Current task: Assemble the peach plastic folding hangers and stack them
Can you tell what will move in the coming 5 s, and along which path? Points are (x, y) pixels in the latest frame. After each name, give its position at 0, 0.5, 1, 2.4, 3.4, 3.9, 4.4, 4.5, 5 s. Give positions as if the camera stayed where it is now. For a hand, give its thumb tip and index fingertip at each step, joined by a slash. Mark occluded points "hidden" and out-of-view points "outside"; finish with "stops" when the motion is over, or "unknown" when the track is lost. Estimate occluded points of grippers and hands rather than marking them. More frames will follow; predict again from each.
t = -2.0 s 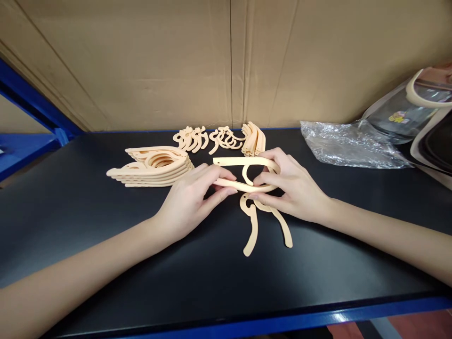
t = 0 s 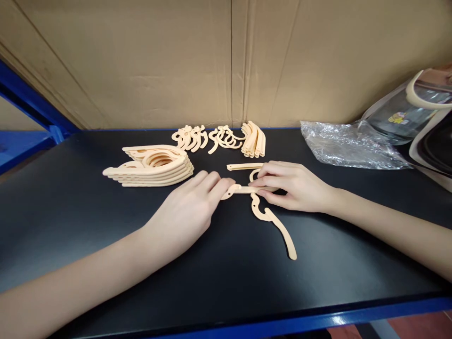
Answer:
peach folding hanger body with hook: (254, 187) (256, 190) (259, 196) (259, 190) stops
peach curved hanger clip: (226, 193) (226, 186) (224, 182) (220, 196) (223, 200) (218, 198) stops
left hand: (211, 193)/(230, 189) (227, 192)/(221, 192) (227, 187)/(216, 197) (238, 204)/(207, 211) (238, 203)/(208, 203) (231, 206)/(208, 209) (231, 206)/(209, 209) (231, 205)/(209, 209) (232, 202)/(208, 208)
right hand: (260, 194)/(253, 193) (262, 194)/(260, 195) (262, 202)/(267, 201) (257, 197)/(264, 194) stops

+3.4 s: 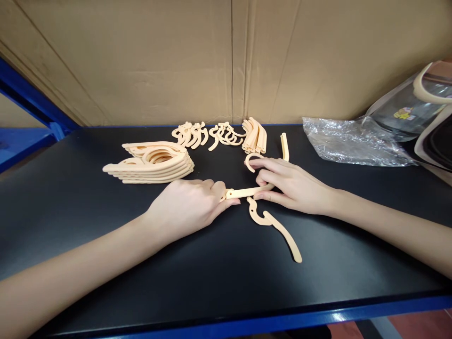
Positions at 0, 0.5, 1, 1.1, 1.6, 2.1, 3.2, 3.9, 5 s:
peach curved hanger clip: (223, 197) (218, 195) (219, 196) (220, 196) (220, 194) (222, 196) (221, 198) (229, 167) (241, 180)
left hand: (238, 199)/(209, 200) (231, 203)/(208, 205) (231, 203)/(209, 206) (231, 201)/(209, 206) (232, 199)/(208, 204) (231, 198)/(209, 202) (231, 197)/(208, 200) (219, 189)/(231, 191) (226, 203)/(236, 201)
right hand: (256, 195)/(262, 192) (256, 196)/(263, 192) (255, 196)/(263, 192) (255, 196)/(263, 192) (255, 196)/(263, 191) (254, 195)/(264, 191) (255, 197)/(267, 195) (255, 200)/(268, 195) (260, 180)/(262, 181)

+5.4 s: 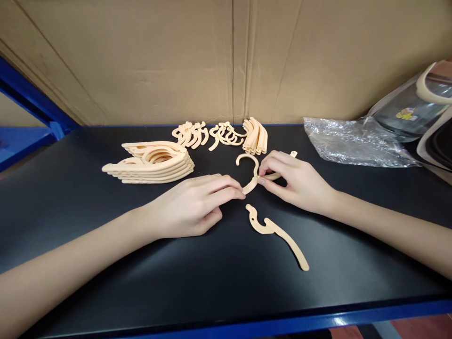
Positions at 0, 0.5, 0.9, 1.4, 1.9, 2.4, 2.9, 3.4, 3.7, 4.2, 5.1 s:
peach folding hanger body with hook: (253, 183) (245, 192) (215, 213) (212, 203) (226, 203) (230, 204) (229, 204) (230, 203) (228, 201) (223, 202) (219, 202)
peach curved hanger clip: (232, 172) (220, 163) (224, 178) (227, 180) (232, 179) (237, 179) stops
peach curved hanger clip: (278, 231) (278, 231) (273, 238) (265, 204) (261, 197) (256, 195) (256, 196) (257, 196) (258, 194) (262, 194) (256, 195)
left hand: (220, 201)/(244, 200) (218, 179)/(227, 172) (221, 181)/(221, 179) (209, 177)/(216, 180) (234, 204)/(235, 203) (240, 207)/(233, 208) (244, 211)/(235, 208) (241, 208)/(241, 205) (244, 207)/(244, 202) (250, 208)/(245, 200) (248, 207)/(242, 197)
right hand: (262, 179)/(264, 180) (260, 196)/(258, 200) (255, 255)/(263, 228) (270, 187)/(268, 198) (257, 199)/(260, 199) (260, 193)/(261, 196) (255, 209)/(254, 204) (252, 209)/(251, 200) (252, 205)/(252, 197) (252, 204)/(254, 197) (254, 200)/(250, 200)

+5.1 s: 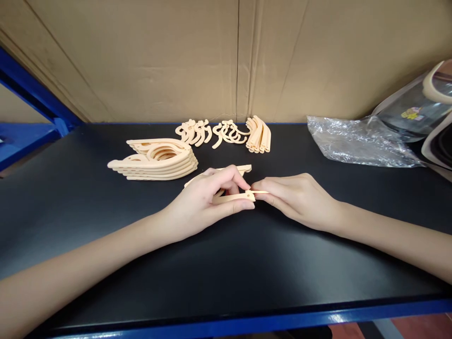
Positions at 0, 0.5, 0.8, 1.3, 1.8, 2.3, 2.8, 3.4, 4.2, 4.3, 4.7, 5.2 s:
peach folding hanger body with hook: (225, 199) (226, 197) (224, 196) (224, 194) (225, 196) (236, 188) (229, 190) (225, 191) (225, 192) (225, 192) (225, 192) (226, 196)
peach curved hanger clip: (241, 173) (240, 171) (239, 170) (237, 169) (240, 172) (228, 162) (222, 159) (223, 157) (225, 159) stops
left hand: (253, 203)/(248, 194) (253, 201)/(251, 191) (253, 200)/(253, 188) (252, 196)/(253, 186) (255, 201)/(252, 196) (249, 194)/(255, 183) (252, 195)/(256, 185) (251, 198)/(255, 184) (251, 198)/(254, 187) (251, 197)/(254, 188) (252, 196)/(254, 189) (254, 201)/(251, 192)

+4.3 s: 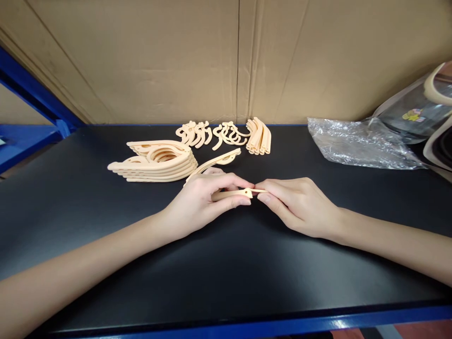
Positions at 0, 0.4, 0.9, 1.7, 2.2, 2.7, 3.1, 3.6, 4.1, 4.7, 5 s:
peach folding hanger body with hook: (225, 195) (224, 194) (225, 198) (225, 197) (225, 200) (226, 204) (230, 211) (221, 213) (222, 204) (249, 228) (261, 229)
peach curved hanger clip: (225, 161) (226, 162) (225, 164) (223, 161) (221, 161) (222, 160) (221, 154) (236, 163) (236, 162) (233, 200) (246, 199)
peach curved hanger clip: (261, 191) (259, 193) (257, 196) (257, 194) (257, 199) (263, 207) (266, 210) (251, 203) (239, 213) (259, 212) (271, 211)
left hand: (250, 200)/(253, 190) (252, 199)/(253, 192) (254, 203)/(251, 195) (251, 203)/(252, 195) (250, 205)/(250, 199) (251, 212)/(252, 197) (229, 191)/(242, 177) (229, 187)/(238, 175) (228, 174)/(236, 171) (218, 182)/(244, 173) (231, 193)/(250, 178)
right hand: (261, 196)/(257, 200) (261, 196)/(255, 198) (259, 199)/(255, 195) (261, 198)/(258, 200) (259, 206)/(262, 200) (259, 213)/(267, 206) (269, 213)/(266, 212) (260, 228)/(259, 218) (265, 237)/(253, 233) (268, 193)/(252, 196) (269, 183)/(261, 186)

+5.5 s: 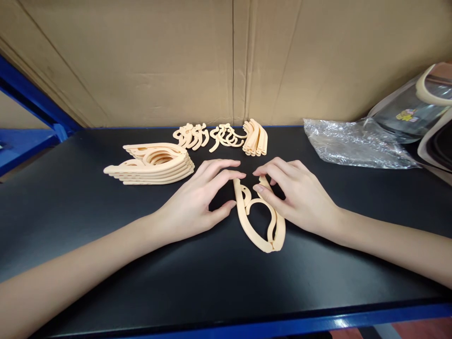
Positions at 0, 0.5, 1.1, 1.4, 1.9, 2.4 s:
peach folding hanger body with hook: (263, 231) (270, 221) (268, 218) (263, 218) (253, 180) (254, 180)
peach curved hanger clip: (247, 201) (247, 202) (247, 216) (244, 219) (234, 187) (235, 187)
peach curved hanger clip: (272, 217) (272, 204) (268, 200) (263, 200) (243, 164) (244, 164)
left hand: (234, 198)/(246, 179) (239, 207)/(247, 179) (245, 233)/(254, 183) (242, 231)/(253, 186) (233, 196)/(232, 159) (234, 195)/(234, 161)
right hand: (257, 186)/(256, 179) (257, 190)/(255, 182) (262, 182)/(247, 165) (268, 155)/(259, 165) (261, 169)/(260, 180) (262, 169)/(259, 179)

